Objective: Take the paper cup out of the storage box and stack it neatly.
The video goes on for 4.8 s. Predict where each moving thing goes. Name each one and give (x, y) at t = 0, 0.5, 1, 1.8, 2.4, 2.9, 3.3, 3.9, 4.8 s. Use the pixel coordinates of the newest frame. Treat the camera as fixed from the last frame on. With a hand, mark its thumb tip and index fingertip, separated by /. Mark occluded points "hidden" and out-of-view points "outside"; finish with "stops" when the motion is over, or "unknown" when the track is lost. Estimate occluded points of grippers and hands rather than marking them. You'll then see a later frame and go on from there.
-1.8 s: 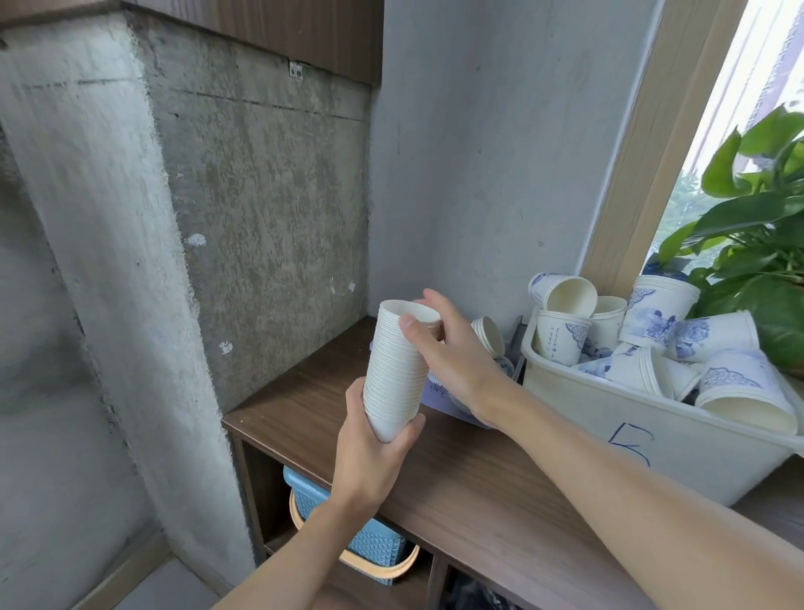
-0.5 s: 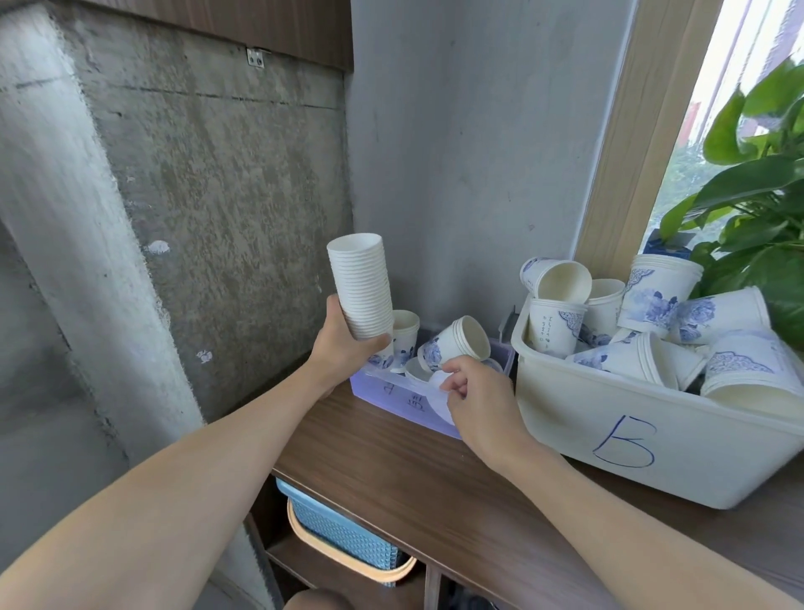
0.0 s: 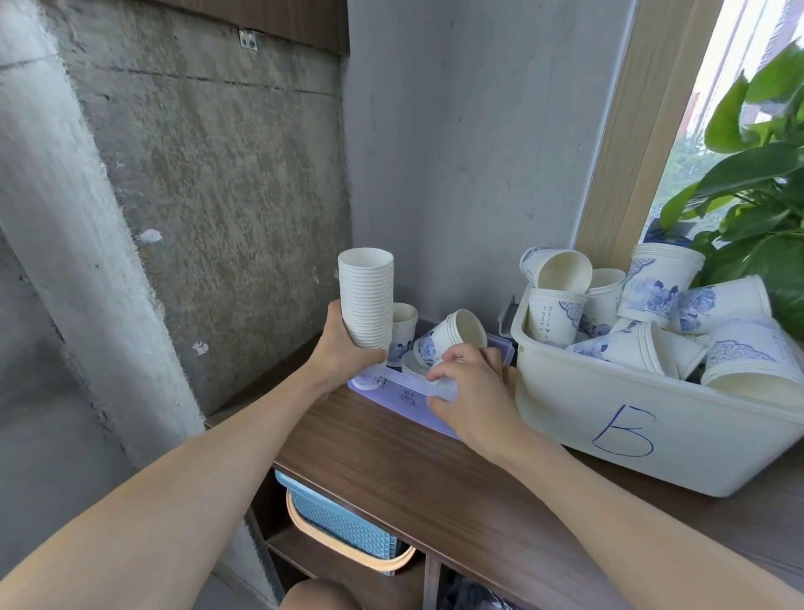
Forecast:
stack of paper cups: (450, 337) (444, 337) (432, 332) (361, 332) (342, 331) (368, 339) (393, 383) (420, 462) (403, 448)
blue-patterned paper cup: (402, 331) (402, 331) (402, 331) (403, 322) (404, 315) (426, 304) (430, 290) hidden hidden
purple plastic box: (421, 394) (426, 393) (426, 393) (426, 393) (426, 393) (426, 393) (426, 393) (426, 393) (420, 374)
left hand: (387, 353)/(354, 301) (389, 345)/(357, 313) (386, 353)/(374, 321) (398, 349)/(365, 296) (389, 365)/(354, 310) (400, 364)/(365, 306) (418, 386)/(382, 326) (445, 434)/(407, 358) (435, 435)/(405, 370)
right hand: (428, 392)/(425, 376) (430, 361)/(439, 339) (458, 343)/(445, 333) (437, 310)/(430, 301) (411, 339)/(406, 339) (438, 308)/(439, 308) (455, 294)/(451, 287) (445, 365)/(450, 338) (456, 366)/(447, 368)

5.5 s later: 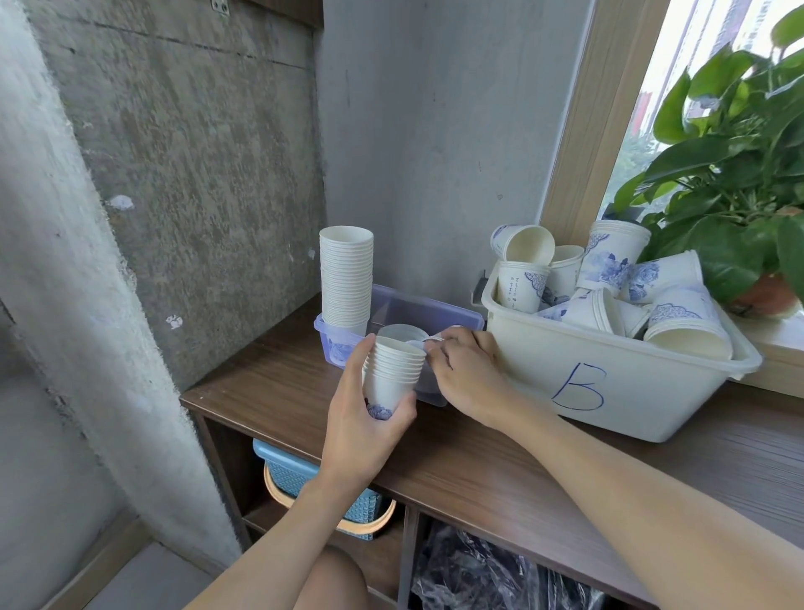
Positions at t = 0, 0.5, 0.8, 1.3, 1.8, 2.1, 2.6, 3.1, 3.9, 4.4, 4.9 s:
stack of paper cups: (391, 379) (390, 378) (395, 382) (472, 404) (491, 401) (498, 403) (516, 406) (517, 406) (523, 404) (530, 413) (568, 425)
blue-patterned paper cup: hidden (434, 315) (446, 303) (509, 346) hidden hidden hidden hidden hidden hidden hidden
blue-patterned paper cup: (583, 312) (583, 312) (583, 312) (583, 312) (583, 312) (583, 312) (574, 313) (576, 290) (526, 360) hidden hidden
left hand: (411, 395)/(375, 336) (412, 396)/(372, 335) (419, 402)/(385, 338) (501, 427)/(473, 364) (512, 435)/(488, 373) (518, 437)/(492, 374) (536, 439)/(515, 380) (534, 441)/(511, 382) (540, 445)/(512, 381) (546, 459)/(518, 383) (581, 472)/(557, 395)
right hand: (432, 338)/(429, 344) (433, 333)/(443, 298) (425, 327)/(455, 278) (488, 362)/(512, 320) (507, 377)/(526, 337) (513, 383)/(530, 342) (596, 319)/(591, 301) (598, 314)/(581, 290) (580, 366)/(578, 340) (558, 381)/(559, 346) (677, 361)/(671, 339)

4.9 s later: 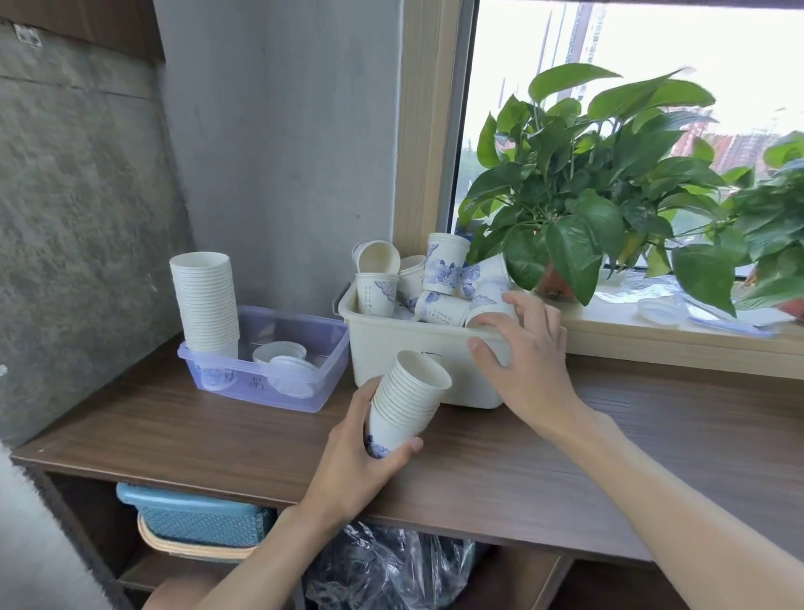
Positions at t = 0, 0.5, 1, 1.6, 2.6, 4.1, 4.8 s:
stack of paper cups: (404, 404) (400, 401) (391, 399) (382, 401) (338, 378) (339, 379) (333, 373)
blue-patterned paper cup: (491, 306) (494, 284) (426, 306) (397, 354) hidden hidden hidden
left hand: (418, 440)/(393, 380) (413, 439)/(388, 377) (406, 431)/(377, 378) (404, 430)/(373, 380) (357, 415)/(328, 376) (363, 413)/(327, 371) (353, 412)/(320, 374)
right hand: (473, 338)/(474, 323) (492, 322)/(511, 267) (422, 331)/(441, 282) (394, 348)/(406, 315) (379, 293)/(377, 264) (348, 335)/(354, 308) (354, 307)/(366, 269)

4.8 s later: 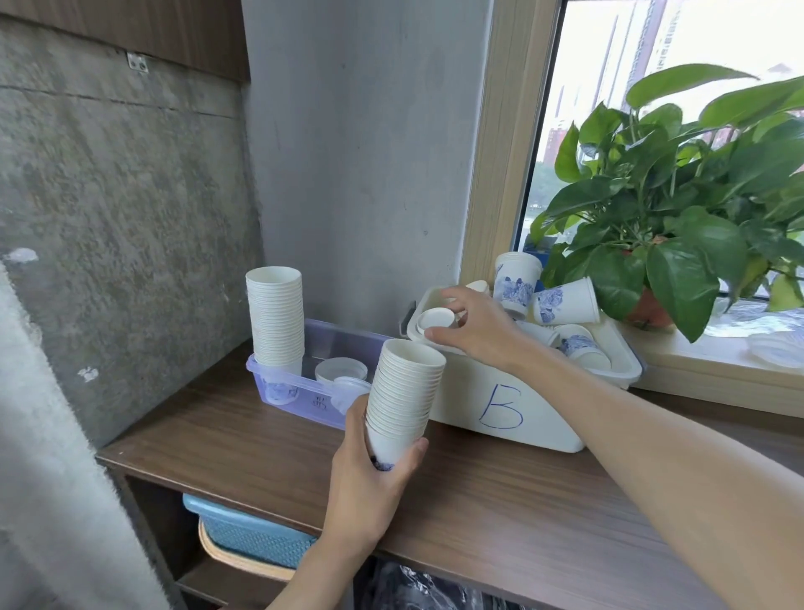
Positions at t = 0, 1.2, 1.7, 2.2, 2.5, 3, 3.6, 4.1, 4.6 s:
stack of paper cups: (402, 402) (414, 408) (408, 409) (404, 407) (407, 404) (386, 336) (341, 294) (308, 326) (311, 331)
blue-patterned paper cup: (437, 323) (442, 320) (431, 347) hidden hidden hidden hidden hidden hidden
purple plastic box: (324, 372) (324, 372) (324, 372) (324, 372) (324, 372) (324, 372) (331, 405) (324, 423) (323, 422)
left hand: (422, 446)/(389, 403) (432, 451)/(401, 406) (428, 447)/(393, 400) (433, 449)/(394, 399) (433, 450)/(396, 395) (380, 410)/(362, 356) (325, 442)/(313, 418) (321, 453)/(302, 428) (315, 437)/(305, 420)
right hand: (425, 330)/(437, 290) (440, 339)/(458, 263) (412, 347)/(425, 307) (399, 369)/(409, 322) (397, 403)/(413, 333) (367, 357)/(418, 262) (322, 304)/(368, 229) (282, 341)/(322, 281) (315, 356)/(344, 293)

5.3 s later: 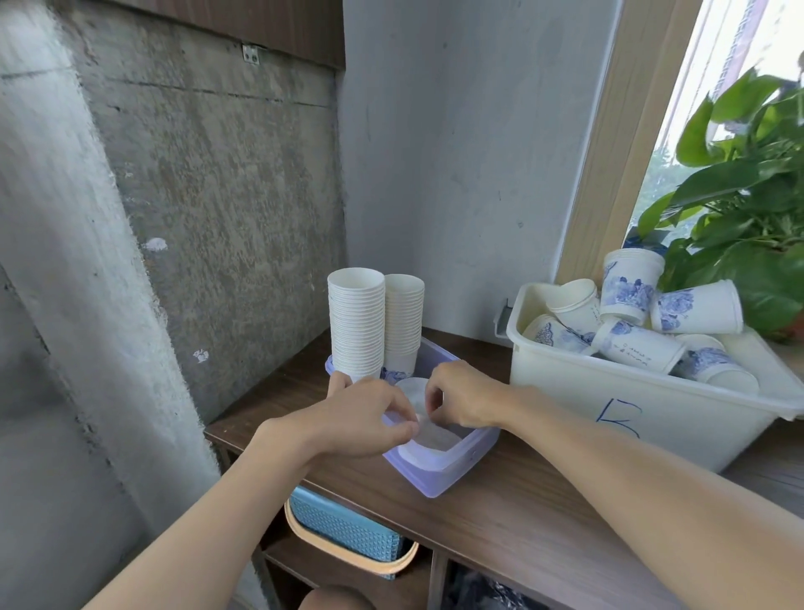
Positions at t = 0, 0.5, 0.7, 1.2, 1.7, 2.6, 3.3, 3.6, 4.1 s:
round plastic lids: (416, 396) (458, 355) (502, 395) (575, 445) (642, 512) (654, 511) stops
round plastic lids: (425, 453) (431, 447) (430, 447) (447, 395) (576, 497) (562, 498) stops
nested blue-patterned paper cups: (575, 307) (575, 307) (575, 307) (575, 307) (575, 307) (575, 307) (585, 310) (598, 296) (601, 301)
left hand: (417, 416)/(416, 430) (429, 418)/(423, 415) (436, 429)/(433, 421) (425, 381)/(436, 387) (590, 525)/(544, 488) (644, 348)/(600, 335) (633, 325)/(602, 286) (662, 305)/(626, 253) (641, 326)/(616, 273)
right hand: (434, 414)/(429, 422) (471, 374)/(473, 382) (516, 414)/(522, 426) (588, 464)/(598, 482) (660, 530)/(662, 539) (690, 334)/(693, 310) (659, 265)/(651, 246) (662, 285)/(660, 264) (727, 316)/(745, 292)

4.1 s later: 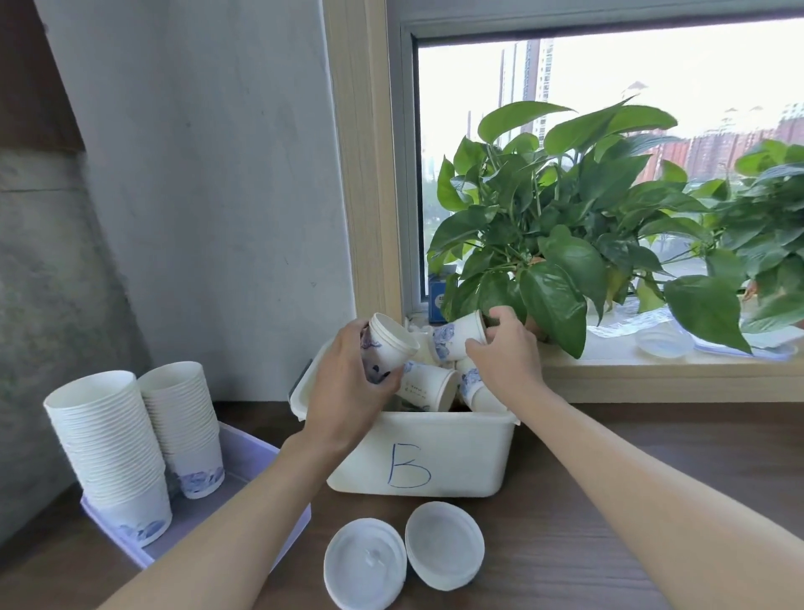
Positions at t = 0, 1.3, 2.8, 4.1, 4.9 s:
nested blue-patterned paper cups: (384, 347) (385, 349) (408, 352) (338, 331) (374, 346)
blue-patterned paper cup: hidden hidden hidden (374, 348) (418, 306)
left hand: (404, 368)/(376, 324) (387, 370)/(381, 309) (405, 387)/(410, 313) (347, 356)/(316, 288) (374, 371)/(366, 301)
right hand: (473, 342)/(484, 318) (435, 362)/(441, 353) (443, 348)/(442, 337) (382, 363)/(378, 342) (429, 304)/(436, 319)

